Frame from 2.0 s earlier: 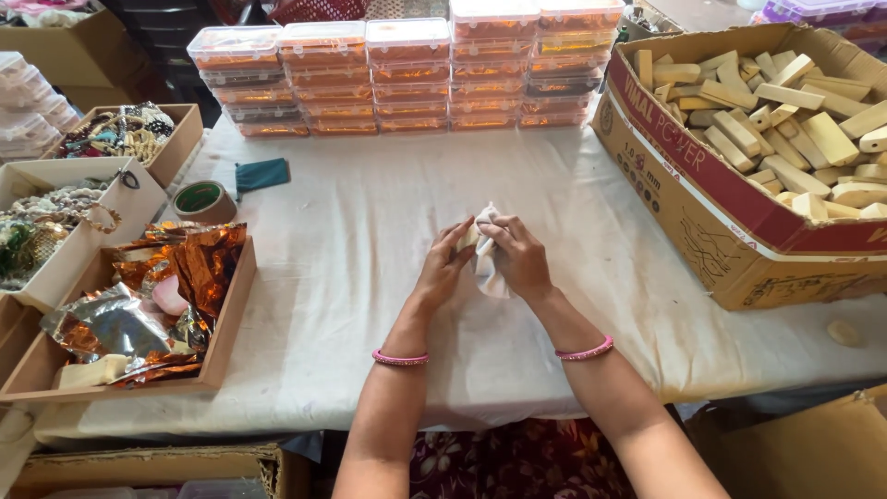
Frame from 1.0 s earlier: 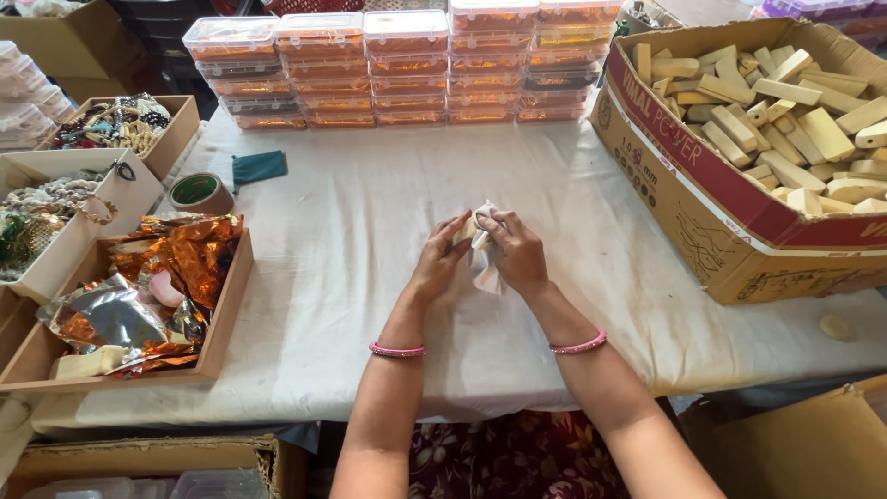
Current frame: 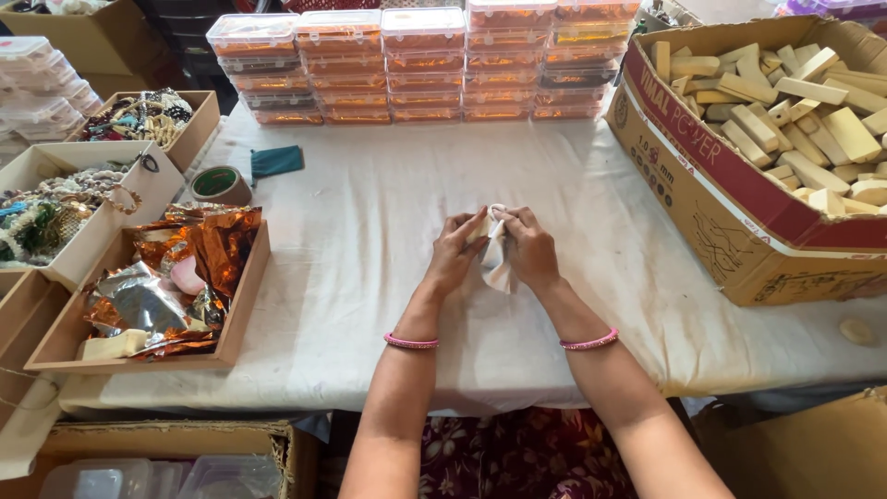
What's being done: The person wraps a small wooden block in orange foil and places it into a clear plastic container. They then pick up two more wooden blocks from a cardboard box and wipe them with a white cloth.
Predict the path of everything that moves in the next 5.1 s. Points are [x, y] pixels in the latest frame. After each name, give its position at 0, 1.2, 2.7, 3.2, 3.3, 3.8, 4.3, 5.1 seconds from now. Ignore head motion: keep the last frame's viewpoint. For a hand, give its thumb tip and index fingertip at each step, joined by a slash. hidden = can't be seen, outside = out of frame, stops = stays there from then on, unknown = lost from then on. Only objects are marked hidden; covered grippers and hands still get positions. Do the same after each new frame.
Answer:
white cloth: [496, 249] [499, 251] [488, 245] [493, 255] [507, 245] [490, 242] [482, 234] [494, 216]
small wooden block: [481, 230] [478, 233] [469, 232] [472, 240] [476, 239] [471, 245] [468, 246] [466, 236]
left hand: [483, 241]/[484, 208] [481, 237]/[484, 209] [453, 220]/[470, 213] [465, 220]/[482, 218] [479, 227]/[487, 216] [460, 221]/[482, 212] [434, 213]/[477, 207] [462, 222]/[461, 207]
right hand: [507, 230]/[494, 212] [509, 230]/[498, 212] [486, 244]/[473, 232] [484, 248]/[479, 237] [503, 228]/[496, 215] [483, 248]/[477, 237] [477, 255]/[466, 245] [500, 234]/[492, 203]

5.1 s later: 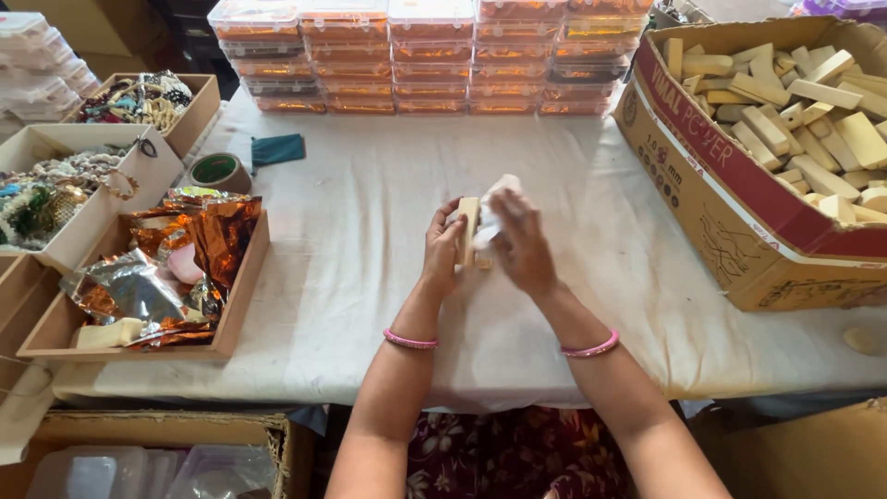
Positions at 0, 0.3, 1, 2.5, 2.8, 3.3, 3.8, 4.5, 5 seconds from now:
white cloth: [496, 211] [490, 202] [492, 230] [468, 241] [509, 219] [479, 247] [514, 217] [521, 230] [529, 223]
small wooden block: [467, 230] [465, 240] hidden hidden [439, 235] [440, 222] [453, 230] [479, 223] [482, 238]
small wooden block: [484, 259] [484, 259] [474, 211] [475, 208] [488, 265] stops
left hand: [463, 216]/[463, 200] [459, 209]/[477, 204] [464, 218]/[459, 206] [446, 205]/[471, 193] [498, 233]/[494, 218] [445, 231]/[425, 203] [449, 220]/[459, 207] [460, 194]/[474, 186] [477, 220]/[481, 204]
right hand: [502, 230]/[495, 198] [487, 239]/[467, 219] [484, 243]/[483, 218] [460, 259]/[463, 237] [497, 216]/[504, 200] [473, 256]/[477, 231] [513, 219]/[514, 200] [517, 215]/[519, 199] [525, 208]/[531, 204]

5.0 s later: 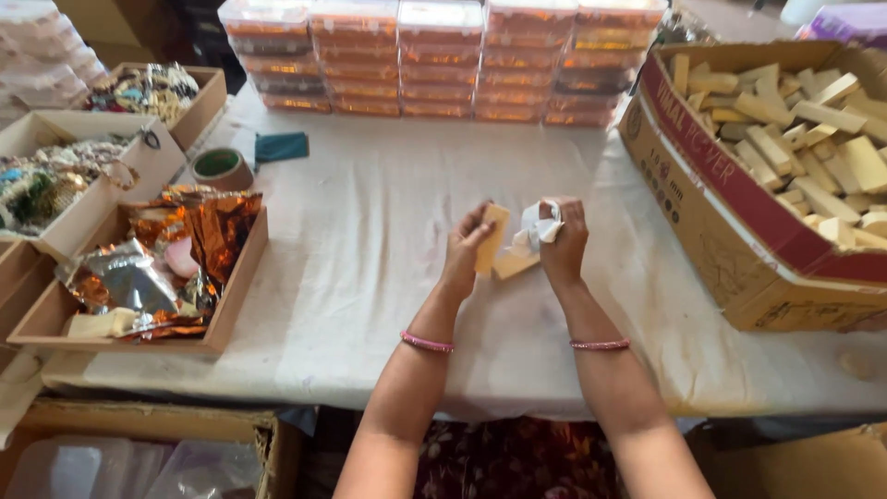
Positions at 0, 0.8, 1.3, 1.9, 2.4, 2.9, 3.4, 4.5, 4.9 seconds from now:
white cloth: [538, 226] [499, 244] [503, 248] [523, 206] [524, 216] [535, 221] [527, 224] [481, 207] [550, 201]
small wooden block: [491, 238] [489, 258] [476, 254] [460, 250] [465, 244] [470, 239] [475, 233] [499, 235] [509, 235]
small wooden block: [516, 263] [516, 263] [516, 263] [503, 241] [521, 212] [525, 219] [512, 244] [532, 248] [532, 248]
left hand: [487, 221]/[491, 206] [479, 213]/[501, 210] [486, 228]/[477, 208] [490, 214]/[508, 201] [519, 234]/[510, 202] [507, 232]/[496, 219] [485, 243]/[468, 224] [460, 208]/[480, 197] [504, 218]/[513, 208]
right hand: [535, 211]/[541, 207] [496, 235]/[502, 207] [483, 276]/[504, 226] [515, 216]/[520, 198] [542, 203]/[520, 191] [524, 213]/[531, 200] [513, 225]/[523, 214] [479, 237]/[480, 207] [547, 195]/[551, 195]

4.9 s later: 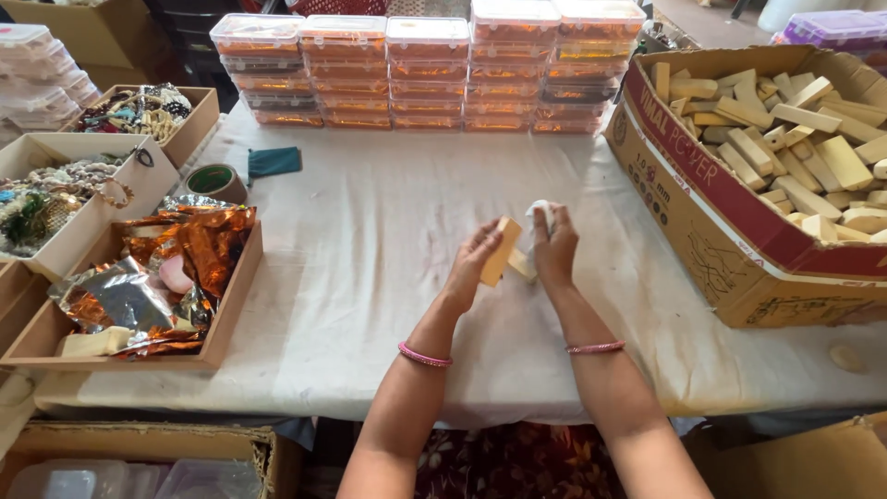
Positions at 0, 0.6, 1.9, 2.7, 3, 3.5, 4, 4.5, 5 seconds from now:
white cloth: [541, 215] [517, 233] [479, 239] [459, 240] [516, 224] [465, 255] [478, 217] [496, 226] [511, 224]
small wooden block: [500, 251] [470, 237] hidden [460, 217] [507, 258] [466, 219] [483, 234] [500, 250] [500, 245]
small wooden block: [521, 263] [501, 226] hidden hidden [516, 263] [474, 217] [489, 235] [505, 253] [505, 247]
left hand: [495, 234]/[504, 223] [474, 227]/[473, 221] [462, 225]/[491, 215] [454, 227]/[477, 218] [509, 249]/[515, 231] [458, 225]/[473, 216] [460, 226]/[480, 214] [515, 258]/[509, 226] [516, 255]/[505, 224]
right hand: [537, 209]/[541, 208] [498, 237]/[517, 222] [468, 257]/[463, 229] [463, 268]/[456, 231] [533, 211]/[521, 211] [462, 267]/[463, 236] [471, 253]/[467, 224] [515, 217]/[507, 216] [511, 219]/[512, 215]

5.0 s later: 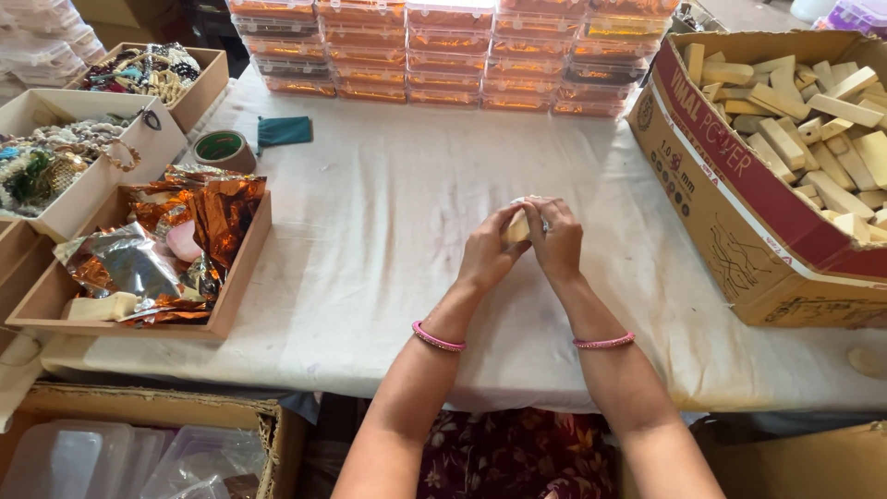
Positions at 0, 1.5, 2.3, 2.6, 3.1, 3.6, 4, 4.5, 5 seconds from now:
white cloth: [527, 208] [518, 265] [521, 196] [443, 208] [542, 206] [509, 238] [526, 199] [508, 214] [485, 194]
small wooden block: [516, 229] [489, 229] [500, 255] [460, 204] [517, 244] [483, 225] [509, 257] [513, 240] [513, 245]
small wooden block: [521, 231] [495, 225] [507, 256] [513, 250] [523, 240] [490, 221] [516, 259] hidden hidden
left hand: [530, 240]/[520, 208] [504, 234]/[468, 193] [501, 220]/[514, 212] [443, 206]/[466, 198] [523, 257]/[514, 202] [490, 218]/[463, 192] [513, 227]/[522, 217] [530, 244]/[522, 224] [479, 209]/[477, 193]
right hand: [528, 203]/[529, 199] [509, 218]/[511, 219] [523, 203]/[535, 177] [468, 256]/[457, 233] [555, 198]/[552, 195] [507, 226]/[508, 219] [528, 214]/[528, 193] [528, 212]/[522, 210] [501, 233]/[497, 205]

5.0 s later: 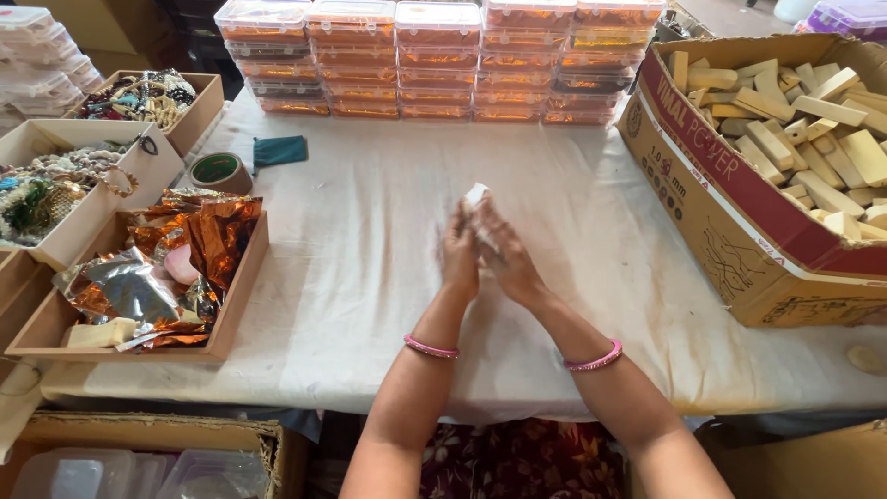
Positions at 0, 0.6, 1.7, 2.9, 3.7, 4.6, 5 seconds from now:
white cloth: [477, 201] [522, 210] [526, 259] [510, 200] [464, 246] [472, 254] [478, 244]
small wooden block: [507, 251] [507, 257] [484, 238] [493, 248] [465, 217] [474, 222] [481, 214]
small wooden block: hidden [515, 259] [490, 234] [500, 249] [473, 215] [484, 222] [491, 214]
left hand: [472, 216]/[469, 201] [503, 234]/[521, 225] [498, 239]/[463, 207] [484, 227]/[497, 220] [428, 210]/[471, 200] [465, 218]/[470, 200] [470, 220]/[479, 202]
right hand: [495, 240]/[489, 212] [523, 215]/[527, 199] [501, 233]/[511, 231] [502, 224]/[513, 197] [467, 258]/[464, 247] [474, 258]/[473, 246] [481, 249]/[481, 233]

